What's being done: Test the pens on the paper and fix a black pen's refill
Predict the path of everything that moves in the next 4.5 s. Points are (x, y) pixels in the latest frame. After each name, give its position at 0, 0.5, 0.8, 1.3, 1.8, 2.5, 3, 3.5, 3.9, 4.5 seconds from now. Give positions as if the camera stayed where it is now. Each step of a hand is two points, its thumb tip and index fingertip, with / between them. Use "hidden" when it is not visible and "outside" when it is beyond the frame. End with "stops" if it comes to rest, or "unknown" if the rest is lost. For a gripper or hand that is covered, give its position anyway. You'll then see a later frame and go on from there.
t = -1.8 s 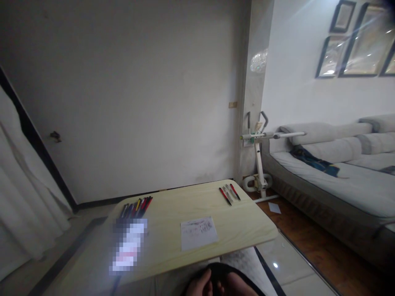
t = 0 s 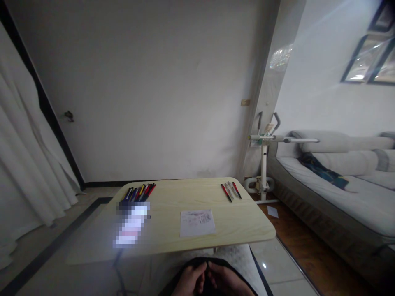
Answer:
left hand: (205, 262)/(204, 280) (204, 259)/(205, 277) (206, 261)/(205, 278) (206, 261)/(205, 280) (203, 259)/(206, 280) (208, 264)/(207, 281) (204, 260)/(207, 278) (204, 260)/(205, 275) (203, 259)/(206, 271) (205, 262)/(205, 279)

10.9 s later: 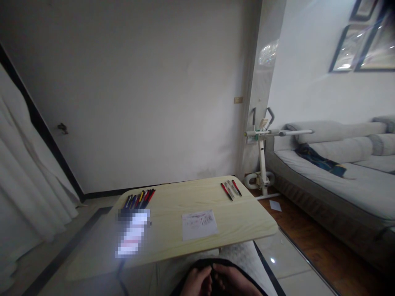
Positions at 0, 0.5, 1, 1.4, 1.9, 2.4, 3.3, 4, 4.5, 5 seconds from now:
red and black pen: (151, 197) (151, 197) (151, 197) (151, 197) (151, 197) (151, 197) (154, 196) (174, 188) (201, 262) (203, 266)
left hand: (210, 265)/(211, 284) (211, 264)/(211, 286) (207, 261)/(211, 281) (209, 263)/(211, 279) (211, 265)/(211, 284) (203, 277)/(204, 289) (155, 198)/(152, 200) (175, 190)/(174, 191) (203, 259)/(206, 273) (204, 260)/(205, 276)

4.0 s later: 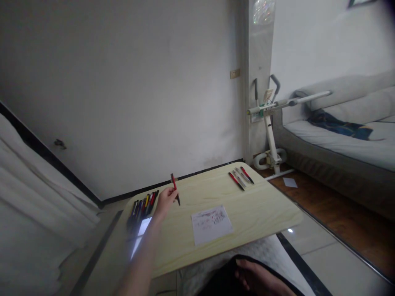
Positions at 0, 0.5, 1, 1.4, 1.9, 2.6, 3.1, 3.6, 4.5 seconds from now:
red and black pen: (176, 189) (217, 273) (220, 271) (220, 266) (218, 271) (218, 270) (218, 271) (218, 270) (219, 266)
left hand: (177, 191)/(177, 192) (219, 270)/(224, 282) (221, 266)/(225, 281) (216, 262)/(226, 282) (218, 264)/(223, 287) (217, 262)/(224, 295) (217, 263)/(222, 287) (218, 263)/(221, 290) (216, 260)/(226, 280)
right hand: (238, 261)/(237, 273) (243, 254)/outside (235, 263)/(236, 280) (236, 263)/(247, 280) (234, 266)/(245, 284) (233, 272)/(238, 285) (234, 263)/(240, 283) (235, 274)/(239, 273) (236, 264)/(240, 272)

